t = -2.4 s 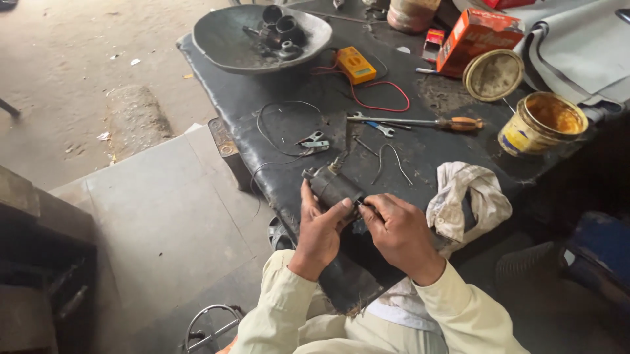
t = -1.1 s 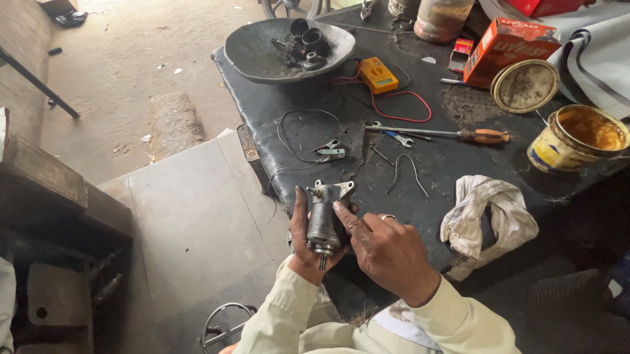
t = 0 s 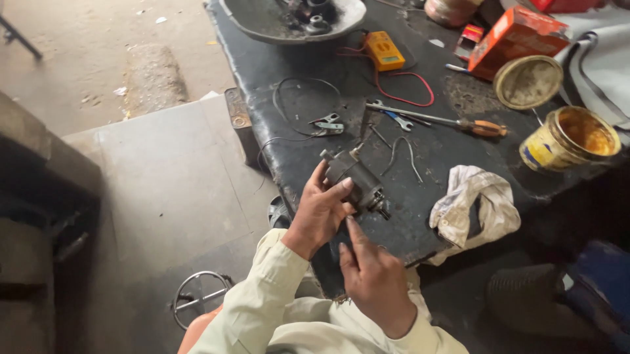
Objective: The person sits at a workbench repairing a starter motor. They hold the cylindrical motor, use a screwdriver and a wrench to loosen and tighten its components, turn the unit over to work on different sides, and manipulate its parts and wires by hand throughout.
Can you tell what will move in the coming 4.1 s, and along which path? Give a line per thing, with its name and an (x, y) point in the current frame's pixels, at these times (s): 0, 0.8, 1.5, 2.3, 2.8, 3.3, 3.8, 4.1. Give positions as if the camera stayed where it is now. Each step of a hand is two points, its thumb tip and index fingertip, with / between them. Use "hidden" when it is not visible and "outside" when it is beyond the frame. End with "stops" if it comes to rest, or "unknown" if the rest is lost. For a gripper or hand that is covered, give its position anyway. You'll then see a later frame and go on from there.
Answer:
cylindrical starter motor: (353, 180) (343, 180) (347, 182) (324, 189) (340, 183) stops
small steel wrench: hidden hidden hidden (373, 197) (387, 201) (388, 199) (384, 202) (333, 232)
left hand: (348, 181)/(340, 154) (336, 178)/(331, 158) (331, 172)/(332, 158) (295, 162)/(332, 167) (337, 185)/(336, 164) (344, 186)/(336, 161) stops
right hand: (343, 249)/(350, 219) (333, 256)/(346, 211) (335, 255)/(342, 213) (369, 200)/(375, 187) (385, 208)/(383, 201) (413, 192)/(409, 185) (407, 193)/(401, 186) (337, 231)/(324, 217)

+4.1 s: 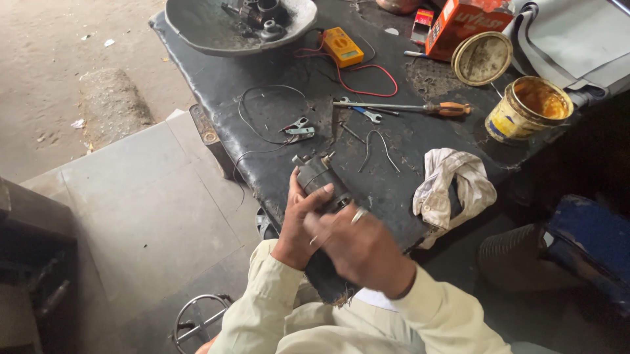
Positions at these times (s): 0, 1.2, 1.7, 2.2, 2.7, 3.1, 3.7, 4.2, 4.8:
cylindrical starter motor: (319, 181) (318, 181) (316, 179) (311, 183) (304, 184) (297, 181) (287, 184) (295, 185) (303, 189)
small steel wrench: (321, 232) (355, 209) (357, 203) (372, 221) (377, 202) (388, 205) (335, 207) (345, 192) (336, 204)
long thin bolt: hidden hidden hidden (346, 207) (360, 179) (365, 184) stops
left hand: (328, 190)/(312, 160) (330, 188)/(302, 159) (326, 181)/(298, 154) (301, 173)/(292, 158) (289, 166)/(300, 161) (269, 166)/(297, 158) (261, 167)/(295, 161) (269, 169)/(297, 161) (278, 169)/(302, 161)
right hand: (325, 231)/(310, 219) (345, 209)/(352, 198) (345, 204)/(350, 196) (356, 223)/(361, 222) (364, 198)/(369, 187) (386, 201)/(394, 175) (348, 208)/(346, 203) (348, 193)/(353, 177) (330, 209)/(324, 218)

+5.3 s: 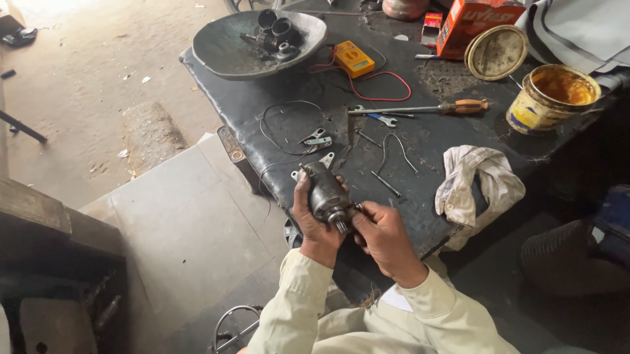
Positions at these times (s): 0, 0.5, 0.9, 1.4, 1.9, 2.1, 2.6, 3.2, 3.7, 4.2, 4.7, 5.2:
cylindrical starter motor: (324, 193) (325, 191) (326, 195) (317, 189) (328, 188) (331, 188) (330, 186) (328, 187) (322, 190) (311, 194) (311, 193) (317, 186)
small steel wrench: (357, 207) (373, 221) (382, 242) (389, 260) hidden hidden hidden hidden hidden hidden hidden hidden
long thin bolt: hidden (350, 214) (355, 227) (361, 243) (369, 189) stops
left hand: (303, 176)/(322, 169) (301, 175)/(323, 168) (306, 176)/(326, 170) (292, 173)/(312, 166) (302, 173)/(318, 170) (307, 175)/(318, 169) (303, 175)/(325, 171) (299, 179)/(331, 170) (292, 180)/(331, 170) (270, 186)/(312, 173) (274, 182)/(316, 174) (285, 181)/(322, 174)
right hand: (351, 213)/(351, 225) (355, 224)/(357, 230) (359, 243)/(367, 246) (369, 261)/(374, 260) (339, 216)/(346, 176) (338, 218)/(352, 176) (328, 210)/(348, 171) (331, 217)/(349, 175) (319, 224)/(344, 189) (304, 228)/(336, 192) (306, 223)/(334, 202) (327, 222)/(340, 182)

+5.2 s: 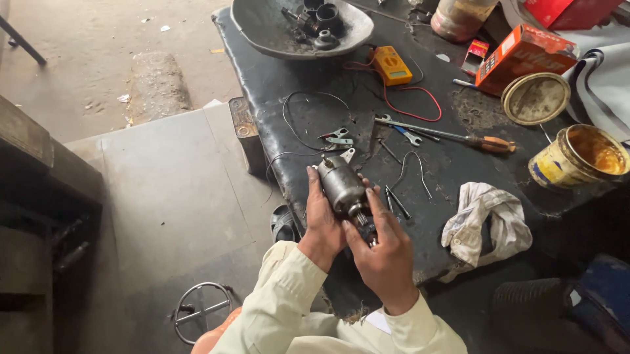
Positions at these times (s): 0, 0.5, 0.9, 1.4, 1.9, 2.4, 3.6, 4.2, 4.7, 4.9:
long thin bolt: (389, 201) (389, 201) (389, 201) (389, 201) (389, 201) (389, 201) (405, 180) (372, 219) (371, 217) (366, 217)
right hand: (346, 224)/(372, 187) (342, 220)/(364, 182) (342, 216)/(366, 177) (337, 215)/(363, 178) (336, 214)/(359, 180) (338, 214)/(360, 175) (414, 192)/(417, 183) (375, 242)/(380, 232) (376, 237)/(382, 227) (365, 226)/(369, 215)

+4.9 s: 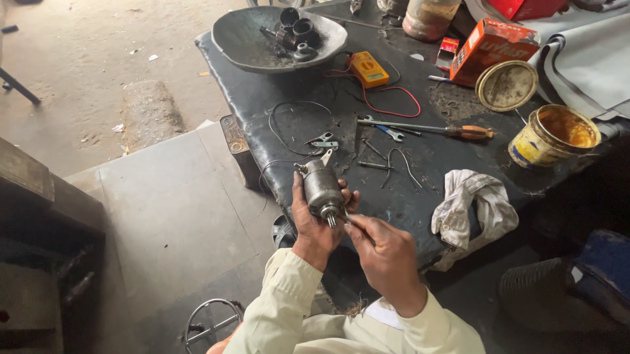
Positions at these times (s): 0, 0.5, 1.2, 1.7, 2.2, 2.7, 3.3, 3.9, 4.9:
left hand: (292, 174)/(328, 171) (294, 174)/(334, 174) (293, 175)/(334, 176) (294, 175)/(333, 174) (293, 175)/(333, 177) (296, 175)/(338, 179) (295, 174)/(333, 173) (297, 176)/(337, 178) (298, 176)/(337, 177)
right hand: (348, 227)/(351, 216) (349, 214)/(351, 210) (352, 220)/(355, 214) (351, 215)/(352, 216) (353, 216)/(351, 213) (352, 215)/(349, 218) (358, 220)/(358, 212) (352, 215)/(348, 218) (353, 216)/(352, 217)

